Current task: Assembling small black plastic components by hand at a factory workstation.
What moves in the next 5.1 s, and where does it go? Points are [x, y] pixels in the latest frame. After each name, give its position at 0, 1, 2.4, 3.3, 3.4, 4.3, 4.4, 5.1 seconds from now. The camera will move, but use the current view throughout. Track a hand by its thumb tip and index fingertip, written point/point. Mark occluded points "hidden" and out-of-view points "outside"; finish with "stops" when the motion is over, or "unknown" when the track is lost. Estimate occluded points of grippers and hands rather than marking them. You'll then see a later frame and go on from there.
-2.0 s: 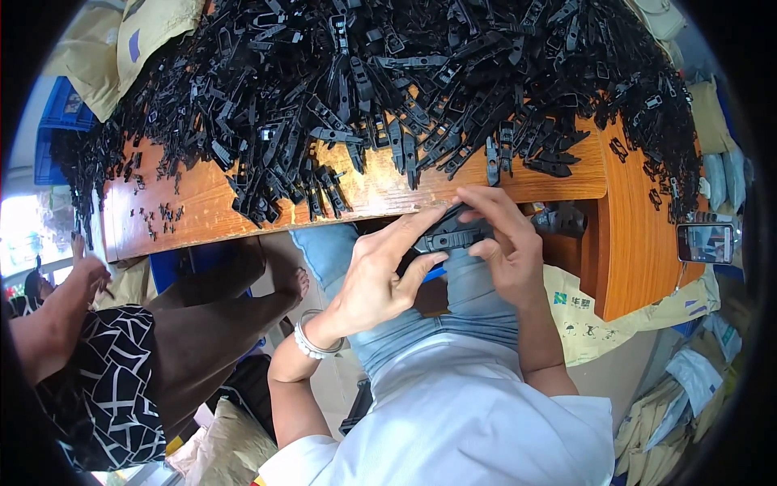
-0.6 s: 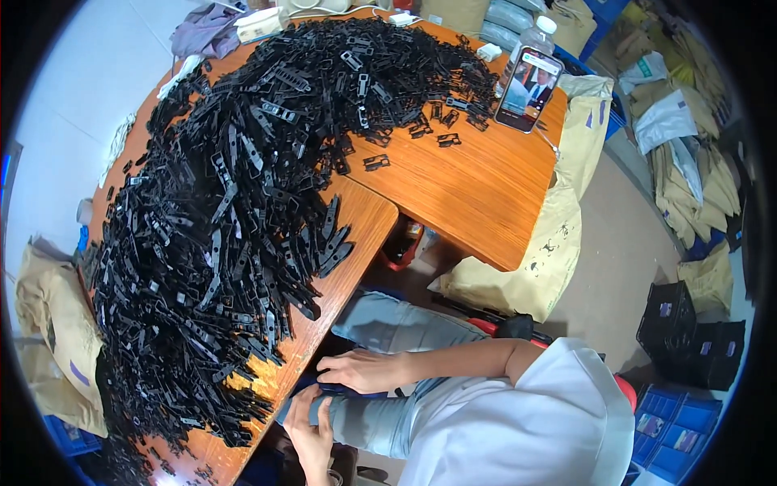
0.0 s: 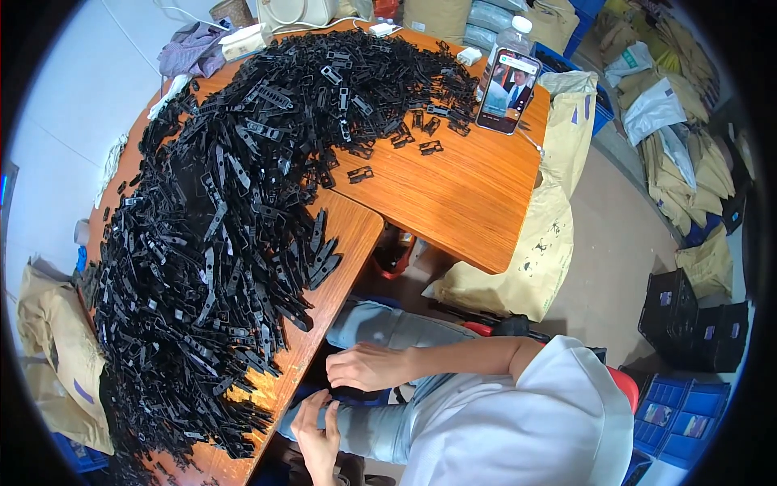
black plastic clip body: [359, 175] [365, 171] [298, 396] [316, 373] [313, 376] [291, 386] [295, 391] [320, 369]
left hand: [332, 403]/[325, 394] [180, 319]/[180, 309] [313, 396]/[291, 382] [230, 387]/[220, 387] [229, 387]/[220, 382] [295, 389]/[299, 379] [304, 389]/[305, 386] [167, 291]/[164, 282]
right hand: [339, 384]/[336, 380] [377, 171]/[377, 160] [318, 395]/[302, 396] [330, 365]/[329, 361] [326, 364]/[324, 361] [309, 377]/[311, 372] [311, 379]/[309, 372] [331, 352]/[320, 345]

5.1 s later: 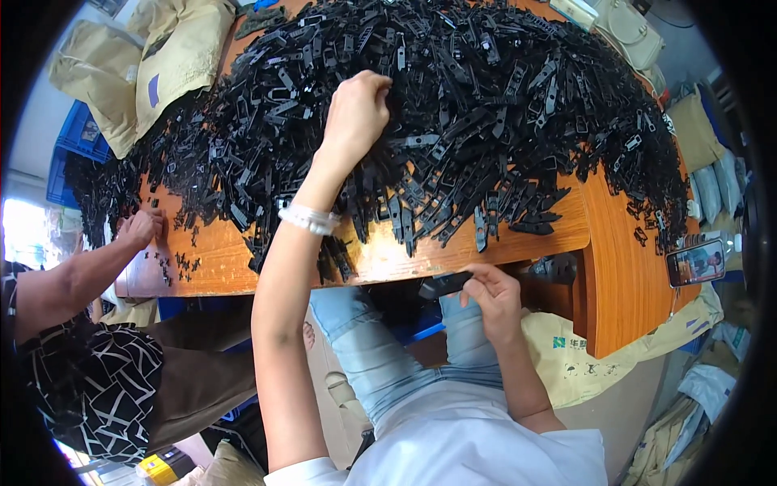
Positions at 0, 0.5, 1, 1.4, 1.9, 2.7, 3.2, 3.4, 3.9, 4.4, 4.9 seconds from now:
black plastic clip body: [446, 286] [424, 306] [435, 290] [425, 279] [425, 298] [397, 303] [388, 305] [389, 307] [390, 310] [392, 311] [402, 303]
long black plastic lever: hidden hidden [397, 105] [400, 254] [414, 282] hidden hidden hidden hidden hidden hidden
left hand: [384, 88]/[387, 80] [406, 43]/[392, 44] [374, 75]/[367, 70] [388, 262]/[379, 249] [385, 316]/[407, 269] [383, 315]/[375, 285] [384, 317]/[378, 291] [387, 319]/[383, 291] [389, 321]/[386, 297] [390, 322]/[389, 300] [388, 311]/[385, 286]
right hand: [465, 282]/[460, 267] [444, 303]/[438, 289] [455, 289]/[450, 277] [449, 279]/[445, 261] [448, 299]/[450, 277] [411, 316]/[415, 271] [411, 308]/[412, 292] [410, 308]/[411, 294] [410, 313]/[410, 298] [410, 317]/[409, 300] [416, 310]/[413, 291]

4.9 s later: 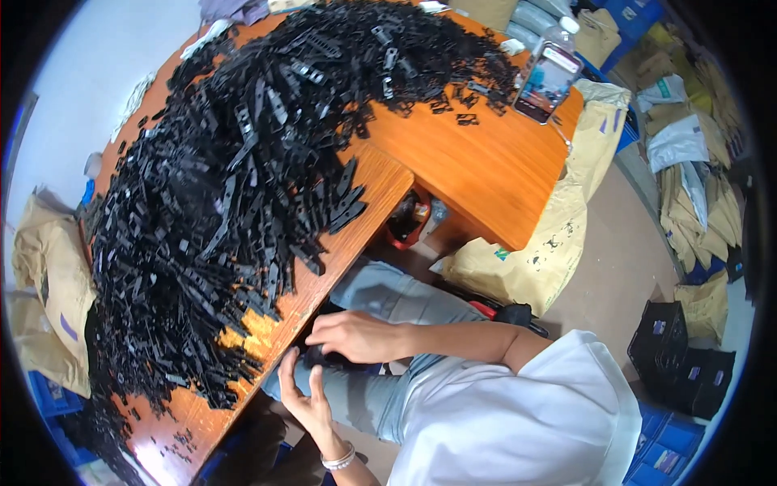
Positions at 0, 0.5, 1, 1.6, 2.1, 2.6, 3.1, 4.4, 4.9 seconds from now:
black plastic clip body: [463, 119] [462, 119] [393, 236] [318, 327] [337, 327] [264, 335] [271, 356] [282, 350] [283, 347]
black plastic cover piece: hidden hidden hidden [228, 354] [224, 362] [224, 362] [224, 362] [276, 359] [271, 358]
left hand: [316, 368]/[297, 353] [302, 372]/[304, 369] [250, 365]/[246, 366] [252, 347]/[245, 351] [171, 290]/[169, 291] [264, 333]/[263, 317] [297, 354]/[274, 330] [303, 356]/[295, 349] [303, 343]/[302, 338]
right hand: [329, 353]/[312, 343] [470, 123]/[470, 116] [399, 221]/[393, 215] [343, 320]/[336, 314] [358, 320]/[351, 315] [304, 320]/[289, 317] [310, 337]/[291, 339] [305, 335]/[308, 334] [315, 333]/[301, 319]

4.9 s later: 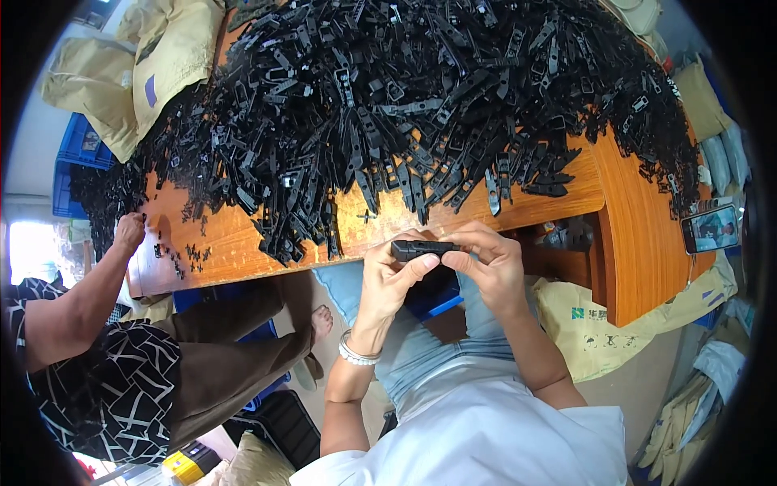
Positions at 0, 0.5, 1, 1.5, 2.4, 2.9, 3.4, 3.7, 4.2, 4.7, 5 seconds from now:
black plastic clip body: [427, 250] [444, 267] [446, 272] [446, 287] [443, 262] [461, 253] [445, 286] [441, 287] [408, 292] hidden hidden
long black plastic lever: hidden hidden hidden hidden [382, 72] [454, 229] [441, 263] hidden hidden hidden hidden
left hand: [433, 258]/[431, 252] [318, 94]/[316, 92] [326, 85]/[322, 86] [412, 17]/[401, 18] [391, 77]/[375, 67] [418, 269]/[438, 234] [445, 297]/[436, 257] [447, 301]/[442, 264] [410, 295]/[409, 293] [398, 285]/[389, 272] [420, 290]/[412, 275]
right hand: [448, 257]/[446, 235] [462, 264]/[457, 251] [464, 270]/[459, 257] [464, 288]/[459, 274] [464, 261]/[460, 246] [481, 260]/[481, 238] [462, 283]/[463, 252] [460, 282]/[460, 260] [374, 234]/[367, 220] [471, 262]/[469, 256] [553, 239]/[550, 232]

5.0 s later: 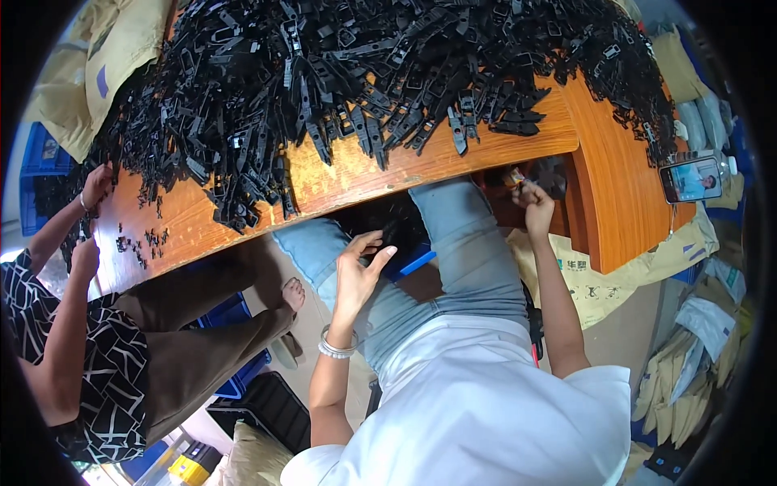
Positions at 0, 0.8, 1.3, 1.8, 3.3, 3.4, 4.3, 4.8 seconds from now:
black plastic clip body: hidden hidden hidden hidden [548, 122] [457, 197] [477, 188] [481, 182]
small black plastic frame: hidden hidden hidden hidden [409, 192] [428, 208] hidden hidden
left hand: [389, 248]/[378, 233] [240, 163]/[237, 162] [230, 126]/[215, 136] [216, 126]/[209, 132] [400, 201]/[404, 158] [412, 208]/[435, 179] [408, 178]/[409, 170] [299, 195]/[289, 193]
right hand: [524, 189]/[521, 181] [504, 189]/[501, 187] [509, 196]/[505, 194] [563, 155]/[556, 151] [551, 127]/[550, 105] [490, 196]/[478, 189] [488, 210]/[489, 190] [495, 186]/[488, 179]

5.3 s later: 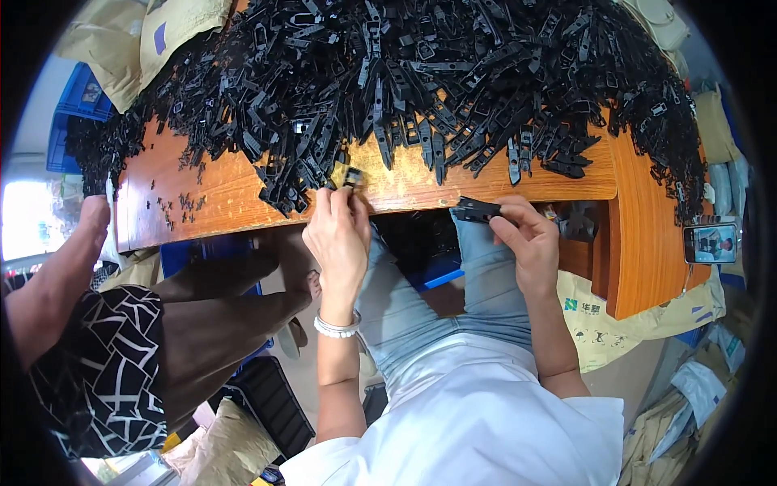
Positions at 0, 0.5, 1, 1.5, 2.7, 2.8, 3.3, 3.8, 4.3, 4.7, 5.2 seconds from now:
black plastic clip body: [478, 211] [446, 224] [445, 221] [429, 230] [450, 234] [452, 234] [441, 254] [439, 235] [438, 246] hidden hidden
black plastic cover piece: [350, 180] [417, 224] [423, 221] [407, 230] hidden hidden hidden hidden hidden hidden hidden
long black plastic lever: hidden hidden hidden hidden hidden hidden [412, 206] [431, 215] hidden hidden hidden
left hand: [355, 202]/[348, 195] [416, 232]/[423, 228] [435, 239]/[434, 225] [445, 242]/[441, 236] [299, 91]/[288, 92] [297, 91]/[285, 94] [412, 189]/[414, 193] [438, 249]/[431, 207] [446, 263]/[441, 230] [271, 167]/[269, 161] [263, 124]/[258, 134]
right hand: [495, 217]/[491, 207] [468, 227]/[464, 223] [468, 228]/[468, 223] [450, 242]/[449, 218] [475, 236]/[466, 221] [476, 236]/[467, 221] [467, 251]/[458, 229] [463, 233]/[462, 203] [463, 248]/[454, 223] [459, 245]/[449, 229] [560, 198]/[553, 197]

